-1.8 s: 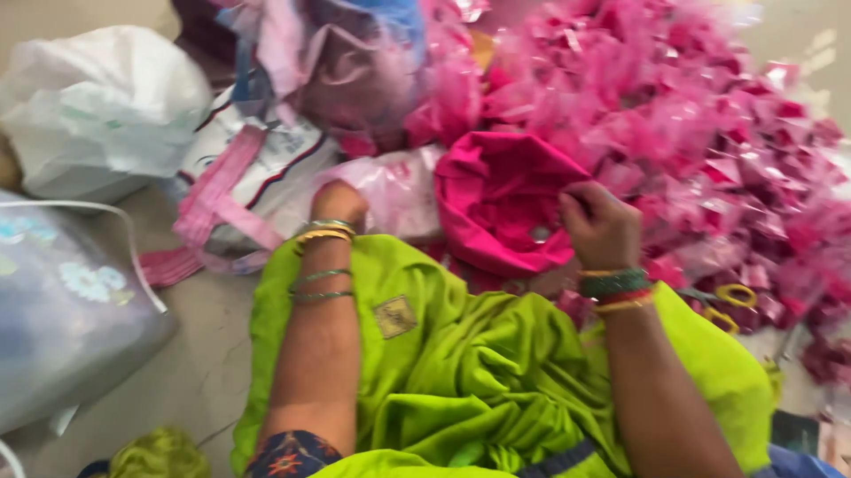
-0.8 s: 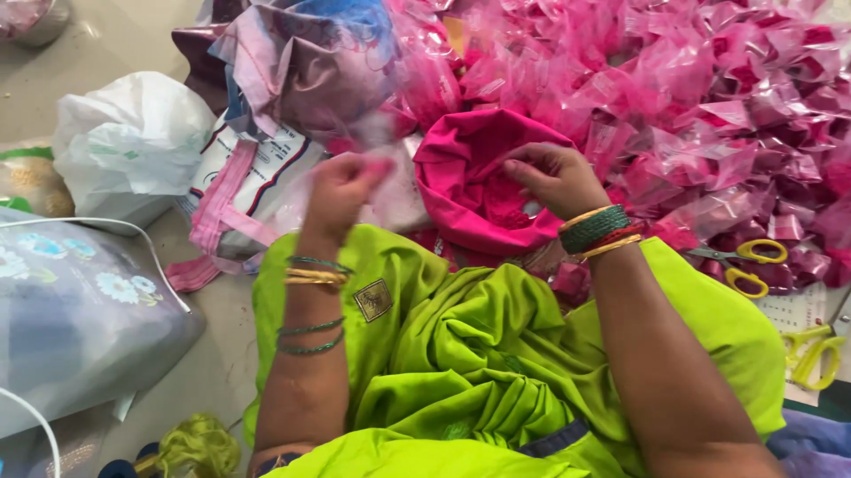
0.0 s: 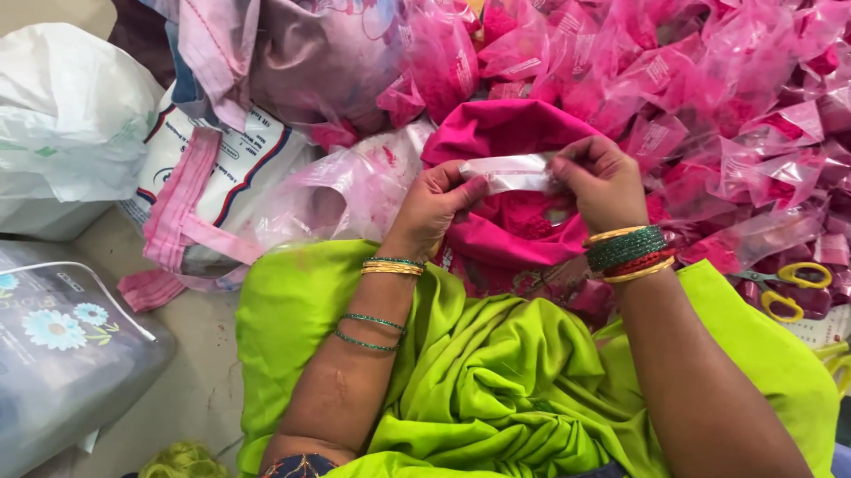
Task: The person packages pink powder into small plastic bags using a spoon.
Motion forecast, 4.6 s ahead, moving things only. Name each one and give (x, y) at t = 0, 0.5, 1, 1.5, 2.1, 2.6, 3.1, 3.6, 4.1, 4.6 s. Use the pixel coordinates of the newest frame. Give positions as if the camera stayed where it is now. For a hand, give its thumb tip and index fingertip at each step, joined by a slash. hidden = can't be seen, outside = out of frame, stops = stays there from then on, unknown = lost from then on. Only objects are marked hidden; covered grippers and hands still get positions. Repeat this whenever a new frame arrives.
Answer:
small clear plastic bag: (512, 174) (474, 226) (483, 232) (493, 172) (440, 194) (426, 167) (431, 174) (426, 173) (370, 175) (388, 162)
magenta cloth powder bag: (512, 186) (512, 186) (512, 186) (512, 186) (512, 186) (512, 186) (513, 206) (541, 215) (511, 199) (481, 198)
small metal spoon: (583, 201) (583, 201) (583, 201) (583, 201) (583, 201) (583, 191) hidden hidden hidden (511, 180)
left hand: (484, 185)/(489, 181) (478, 181)/(482, 194) (499, 187)/(473, 200) (519, 206)/(503, 183) (405, 152)/(434, 154) (442, 159)/(398, 127) (456, 167)/(415, 134) (443, 162)/(433, 143) (391, 169)/(387, 129) (450, 183)/(385, 125)
right hand: (558, 161)/(561, 157) (510, 204)/(503, 189) (504, 240)/(513, 207) (490, 246)/(493, 217) (487, 260)/(457, 233) (601, 179)/(621, 155) (589, 173)/(608, 162) (625, 172)/(643, 159) (634, 165)/(656, 157) (577, 164)/(591, 157)

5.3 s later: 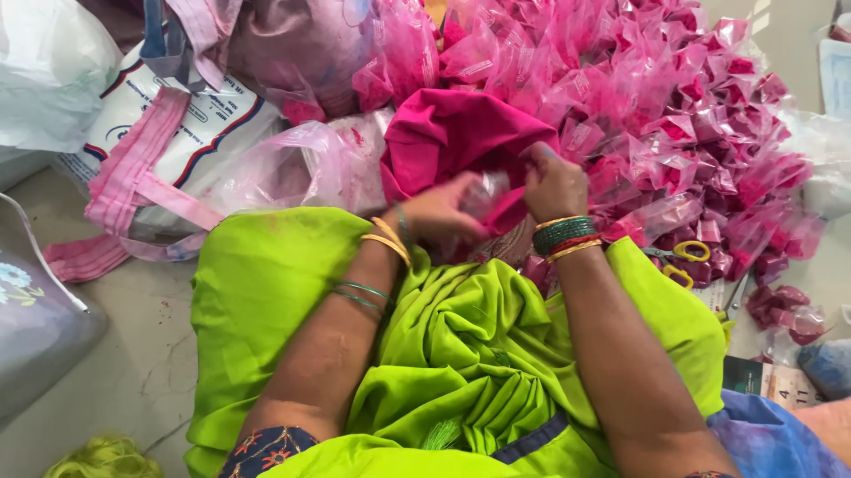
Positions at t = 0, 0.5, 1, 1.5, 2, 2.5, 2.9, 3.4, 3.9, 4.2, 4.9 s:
small clear plastic bag: (481, 195) (403, 143) (410, 158) (407, 161) (410, 161) (414, 159) (415, 155) (414, 158) (416, 163) (417, 161) (423, 171)
small metal spoon: hidden hidden (524, 185) (513, 193) (509, 182) (501, 175) (500, 170) (495, 165) (469, 169) (452, 165) hidden
left hand: (480, 231)/(486, 187) (387, 123)/(415, 118) (387, 127)/(398, 125) (384, 129)/(393, 131) (393, 133)/(399, 135) (412, 136)/(398, 143) (405, 141)/(401, 135) (393, 142)/(405, 137) (394, 146)/(407, 142) (393, 145)/(408, 141) (414, 168)/(455, 163)
right hand: (528, 163)/(526, 152) (537, 173)/(530, 164) (542, 182)/(538, 175) (531, 189)/(528, 186) (540, 178)/(533, 175) (533, 172)/(525, 169) (532, 167)/(524, 165) (526, 165)/(519, 161) (498, 170)/(491, 166) (479, 184)/(466, 161) (483, 164)/(480, 157)

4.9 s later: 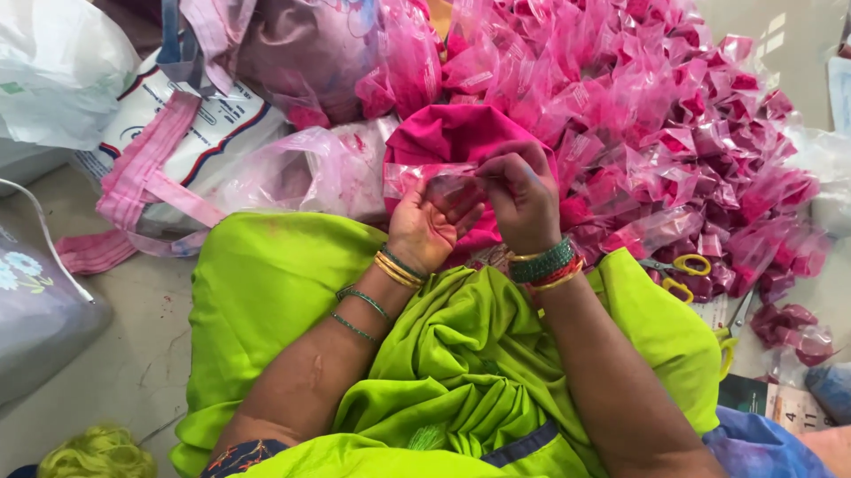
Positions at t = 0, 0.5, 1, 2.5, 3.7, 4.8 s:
small clear plastic bag: (428, 181) (444, 185) (444, 182) (429, 176) (423, 163) (427, 163)
small metal spoon: hidden hidden hidden (485, 182) (533, 178) (509, 206)
left hand: (420, 177)/(461, 174) (448, 181)/(471, 178) (389, 157)/(444, 150) (401, 156)/(410, 149) (383, 141)/(397, 134) (393, 143)/(392, 137)
right hand: (487, 176)/(484, 170) (474, 178)/(474, 171) (465, 193)/(467, 186) (505, 181)/(507, 172) (547, 175)/(544, 167) (535, 201)/(532, 192)

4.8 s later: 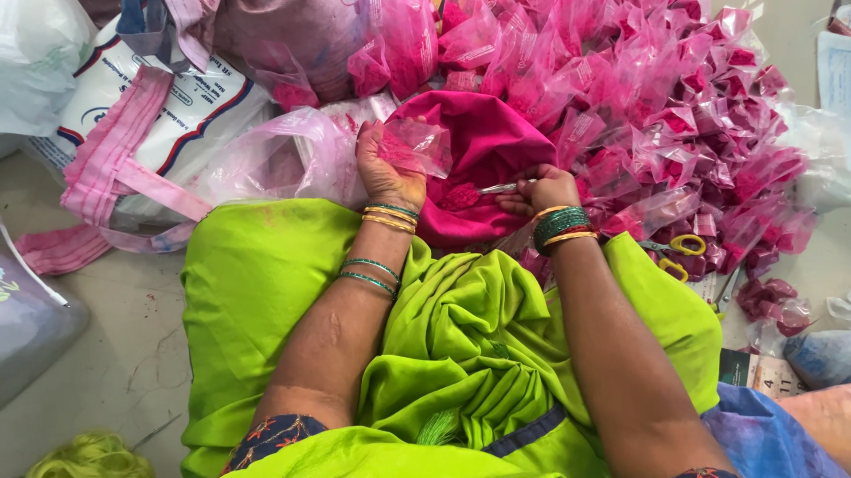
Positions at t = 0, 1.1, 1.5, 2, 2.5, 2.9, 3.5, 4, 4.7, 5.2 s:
small clear plastic bag: (414, 146) (426, 147) (424, 152) (425, 148) (426, 149) (424, 148) (431, 150) (424, 144) stops
small metal spoon: (497, 189) (485, 148) (525, 150) (514, 174) (489, 193) (501, 190) (513, 162) (493, 146) (505, 187) (503, 184)
left hand: (377, 125)/(375, 119) (394, 129)/(373, 116) (387, 124)/(374, 120) (380, 125)/(375, 127) (380, 126)/(375, 126) (378, 125)/(372, 125) (384, 128)/(378, 120) (374, 130)/(376, 114) stops
right hand: (524, 183)/(520, 174) (514, 152)/(508, 143) (558, 159)/(547, 148) (527, 173)/(528, 163) (506, 189)/(505, 180) (528, 184)/(523, 178) (542, 161)/(539, 154) (513, 167)/(497, 150) (523, 180)/(517, 173) (537, 178)/(534, 171)

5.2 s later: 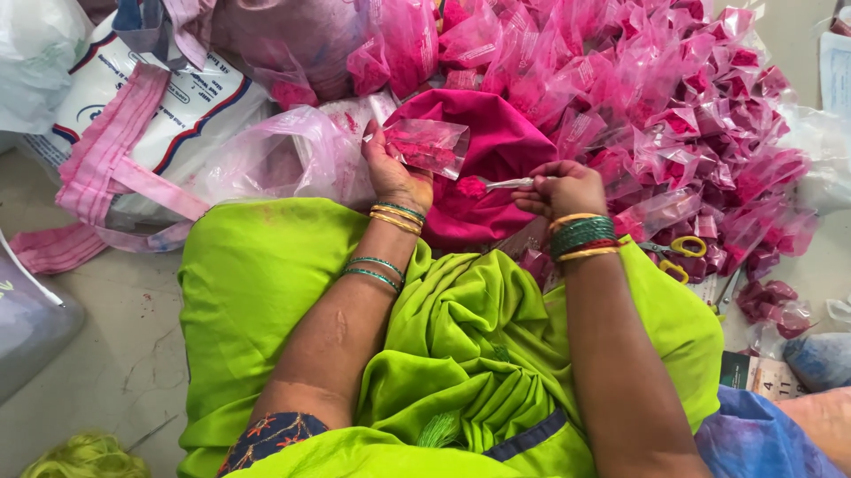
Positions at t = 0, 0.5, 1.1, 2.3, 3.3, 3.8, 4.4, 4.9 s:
small clear plastic bag: (425, 145) (431, 146) (439, 152) (485, 180) (490, 170) (512, 161) outside hidden
small metal spoon: (507, 185) (503, 147) (522, 184) hidden hidden hidden (489, 176) (489, 176)
left hand: (374, 128)/(378, 116) (379, 132)/(382, 123) (385, 129)/(413, 119) (451, 157)/(470, 159) (489, 210)/(487, 179) (498, 197)/(480, 144) (482, 194)/(491, 139) (460, 156)/(457, 113)
right hand: (541, 179)/(537, 171) (532, 151)/(530, 144) (545, 171)/(540, 158) (528, 170)/(521, 157) (520, 165)/(528, 147) (537, 155)/(538, 145) outside (560, 1)/(534, 0)

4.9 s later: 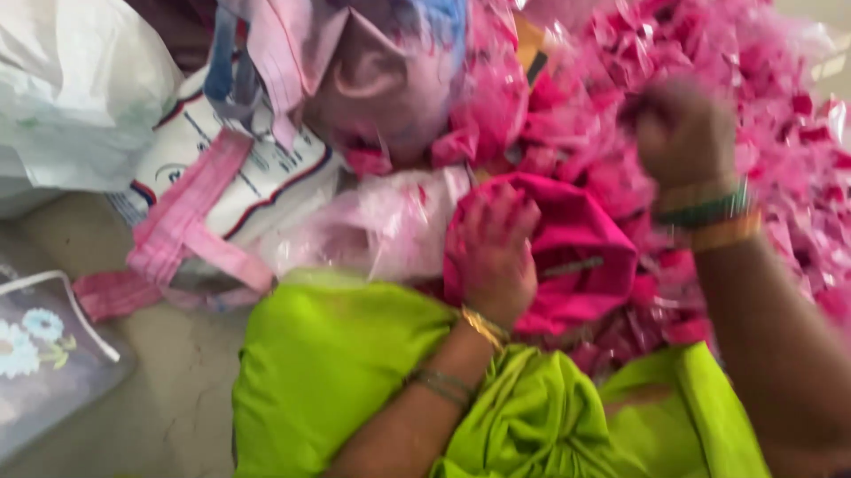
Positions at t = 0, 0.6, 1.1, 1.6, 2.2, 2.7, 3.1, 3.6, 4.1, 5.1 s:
magenta cloth powder bag: (543, 255) (557, 264) (566, 258) (560, 269) (561, 251) (534, 254) (509, 242) (512, 250) (509, 246) (540, 270)
left hand: (529, 247)/(533, 209) (505, 234)/(472, 203) (552, 252)/(548, 233) (501, 239)/(493, 221) (492, 214)/(490, 196) (498, 248)/(514, 217) (510, 333)/(514, 300) (509, 277)/(519, 262) (510, 245)/(524, 234) (344, 201)/(336, 188)
right hand: (659, 111)/(630, 106) (614, 271)/(612, 254) (584, 257)/(613, 248) (623, 253)/(613, 243) (615, 261)/(614, 251) (613, 278)/(630, 260) (548, 259)/(534, 228) (550, 283)/(531, 269) (570, 260)/(558, 236) (617, 290)/(616, 252)

